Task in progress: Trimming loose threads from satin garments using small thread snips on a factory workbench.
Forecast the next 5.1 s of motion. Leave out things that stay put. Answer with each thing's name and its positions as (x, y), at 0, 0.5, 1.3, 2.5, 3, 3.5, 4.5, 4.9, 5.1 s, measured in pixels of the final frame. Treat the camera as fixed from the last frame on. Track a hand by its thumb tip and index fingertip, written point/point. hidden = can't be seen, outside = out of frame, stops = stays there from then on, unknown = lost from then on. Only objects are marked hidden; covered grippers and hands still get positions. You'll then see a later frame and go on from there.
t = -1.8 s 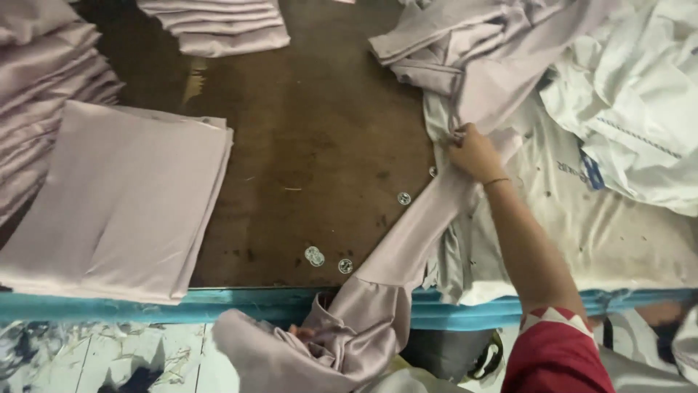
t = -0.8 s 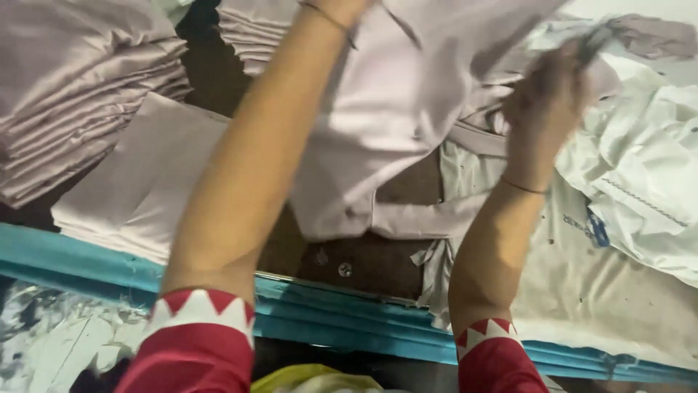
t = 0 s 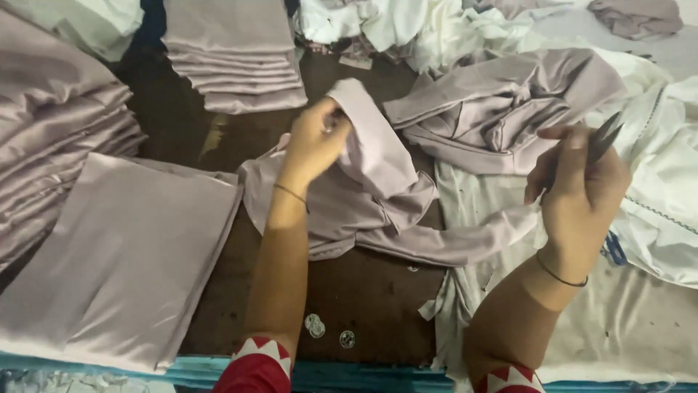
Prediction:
mauve satin garment with pink lining: (365, 191) (358, 202) (368, 206) hidden hidden (437, 218) (423, 221) (417, 225) (420, 231)
small metal thread snips: (598, 142) (558, 180) (555, 159) hidden hidden hidden (502, 152) (485, 172) (465, 173)
left hand: (343, 121)/(351, 109) (372, 183)/(360, 174) (384, 142)/(385, 148) (250, 114)/(258, 105) (361, 187)/(340, 185) (384, 178)/(358, 172) (397, 169)/(398, 177) (402, 174)/(404, 172) (407, 183)/(412, 178)
right hand: (581, 130)/(541, 142) (603, 141)/(565, 121) (518, 153)/(500, 147) unknown

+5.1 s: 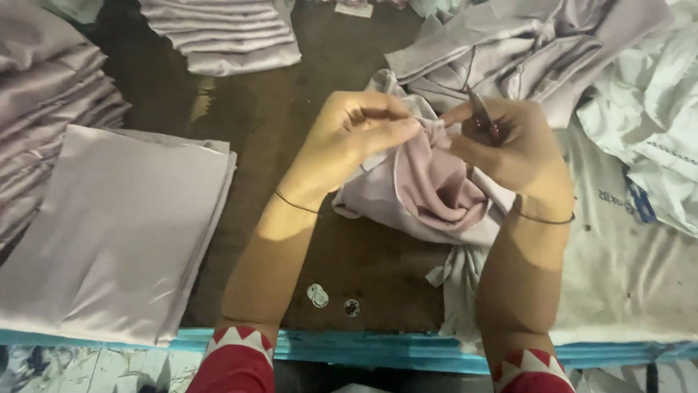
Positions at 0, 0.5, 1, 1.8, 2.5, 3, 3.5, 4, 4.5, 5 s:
mauve satin garment with pink lining: (431, 186) (428, 173) (432, 177) (434, 190) (449, 162) (446, 139) (434, 143) (422, 206) (415, 205) (412, 210)
small metal thread snips: (483, 116) (542, 126) (511, 117) (484, 144) (583, 120) outside outside (558, 104) (552, 126) (548, 134)
left hand: (415, 129)/(421, 123) (401, 115)/(403, 123) (403, 128)/(396, 137) (413, 150)/(402, 166) (376, 118)/(379, 106) (314, 85)/(314, 65) (279, 54)/(269, 27) (469, 175)/(462, 91) (434, 142)/(442, 132) (424, 148)/(426, 139)
right hand: (441, 133)/(440, 123) (475, 118)/(476, 126) (473, 126)/(473, 92) (459, 142)/(466, 142) (540, 94)/(536, 108) (667, 57)/(670, 93) (629, 95)/(644, 104) (500, 103)/(509, 124) (497, 116)/(504, 127) (498, 125)/(501, 131)

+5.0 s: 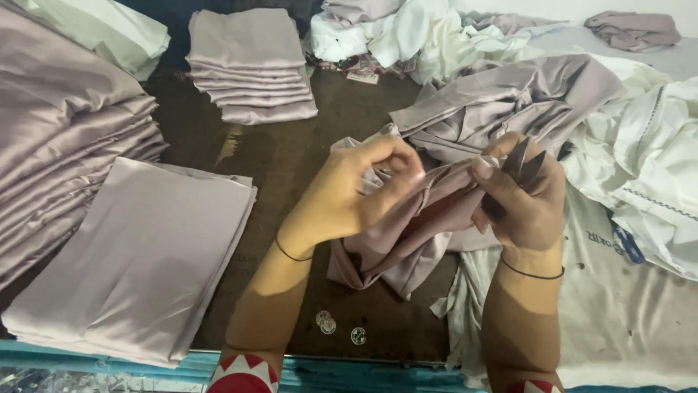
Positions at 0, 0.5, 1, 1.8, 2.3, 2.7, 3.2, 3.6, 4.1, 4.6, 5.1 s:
mauve satin garment with pink lining: (412, 229) (418, 226) (425, 218) (466, 207) (460, 219) (460, 215) (451, 225) (444, 227) (431, 228) (428, 226) (417, 241)
small metal thread snips: (518, 169) (600, 162) (573, 147) outside outside outside (621, 153) (598, 154) (530, 158) (530, 166) (520, 195)
left hand: (421, 176)/(423, 171) (414, 205)/(411, 194) (401, 157)/(406, 157) (368, 142)/(376, 133) (376, 182)/(367, 171) (377, 144)/(377, 143) (419, 159)/(421, 152) (424, 174)/(423, 156) (409, 150)/(402, 148) (411, 142)/(390, 138) (416, 146)/(394, 152)
right hand: (479, 162)/(482, 168) (557, 160)/(560, 162) (535, 140)/(537, 136) (652, 144)/(662, 168) (649, 134)/(653, 161) (654, 137)/(660, 160) (565, 136)/(560, 145) (553, 137)/(544, 142) (496, 148)/(501, 148) (495, 155)/(508, 139) (447, 211)/(474, 161)

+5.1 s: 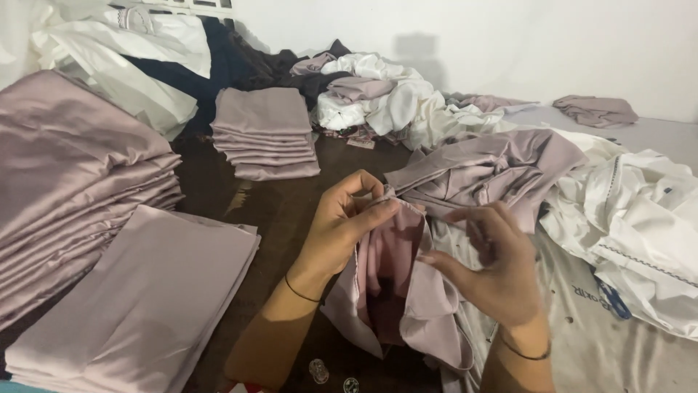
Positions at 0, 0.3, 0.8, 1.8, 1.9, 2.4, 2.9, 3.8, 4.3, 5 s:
mauve satin garment with pink lining: (398, 284) (395, 282) (400, 276) (409, 279) (409, 279) (409, 280) (404, 284) (402, 286) (403, 287) (417, 278)
small metal thread snips: (485, 246) (460, 243) (476, 219) (472, 234) (469, 234) (470, 234) (475, 247) (460, 239) (451, 238) (530, 235)
left hand: (395, 203)/(378, 207) (393, 202)/(378, 200) (390, 192)/(383, 195) (402, 207)/(388, 213) (403, 209)/(389, 214) (403, 211)/(389, 216) (411, 219)/(389, 222) (409, 222)/(394, 217) (415, 230)/(403, 224) (402, 217)/(400, 211)
right hand: (425, 259)/(447, 217) (423, 234)/(429, 236) (467, 211)/(460, 199) (448, 237)/(462, 206) (448, 237)/(463, 207) (453, 235)/(462, 209) (444, 244)/(447, 240) (445, 242)/(459, 214) (444, 240)/(450, 223) (488, 213)/(492, 225)

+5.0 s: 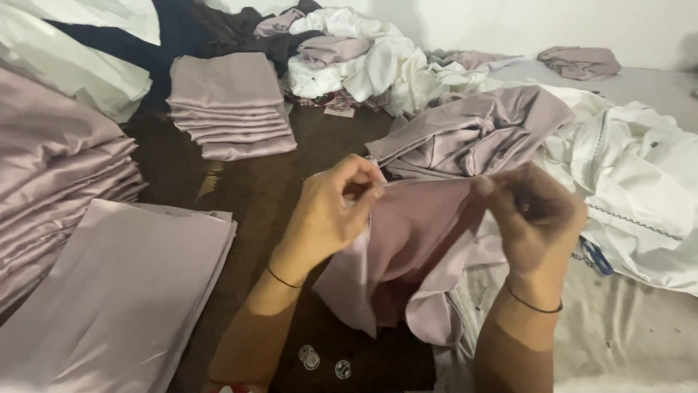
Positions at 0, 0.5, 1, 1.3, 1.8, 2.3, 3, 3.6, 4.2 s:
mauve satin garment with pink lining: (404, 257) (425, 242) (421, 248) (400, 248) (375, 239) (389, 243) stops
small metal thread snips: (521, 203) (555, 186) (562, 182) (537, 180) (446, 169) (437, 192) (441, 191) (435, 192) (443, 198)
left hand: (384, 192)/(382, 185) (449, 250)/(429, 192) (395, 198)/(404, 185) (368, 189)/(370, 192) (364, 161)/(361, 163) (386, 171)/(386, 173) (389, 173)/(387, 176) (389, 173)/(388, 179) (389, 175)/(394, 172)
right hand: (476, 182)/(481, 194) (512, 164)/(520, 182) (525, 159)/(528, 179) (502, 158)/(506, 177) (440, 170)/(440, 138) (427, 197)/(437, 174) (433, 197)/(444, 180) (432, 198)/(440, 185) (428, 205)/(443, 182)

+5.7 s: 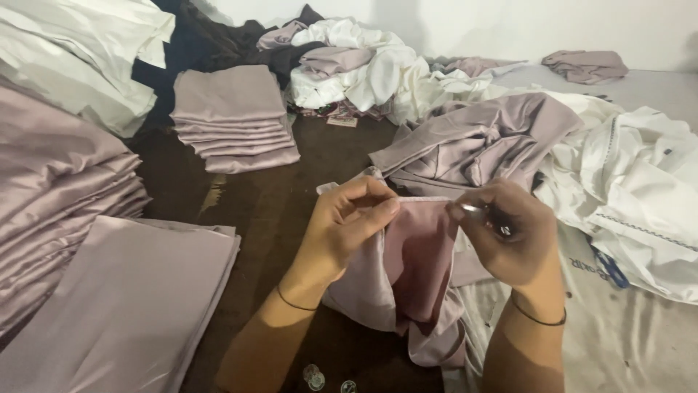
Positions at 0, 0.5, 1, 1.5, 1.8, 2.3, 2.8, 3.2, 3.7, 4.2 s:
mauve satin garment with pink lining: (406, 273) (404, 275) (405, 277) (406, 278) (406, 280) (428, 260) (431, 252) (444, 253) (440, 259) (418, 252)
small metal thread snips: (487, 218) (467, 221) (462, 223) (467, 229) (473, 228) (543, 199) (539, 186) (563, 196) (515, 221) (528, 226)
left hand: (398, 203)/(401, 209) (405, 206)/(408, 195) (410, 215)/(414, 196) (410, 217)/(415, 196) (414, 216)/(414, 194) (386, 203)/(402, 192) (401, 201)/(397, 182) (405, 210)/(407, 192) (380, 178)/(396, 179) (386, 176)/(407, 178)
right hand: (458, 208)/(457, 210) (442, 224)/(455, 195) (442, 229)/(452, 206) (447, 232)/(457, 204) (436, 228)/(446, 225) (503, 188)/(504, 195) (512, 176)/(503, 178) (522, 181)/(517, 186) (488, 223)/(499, 228) (494, 223)/(490, 223)

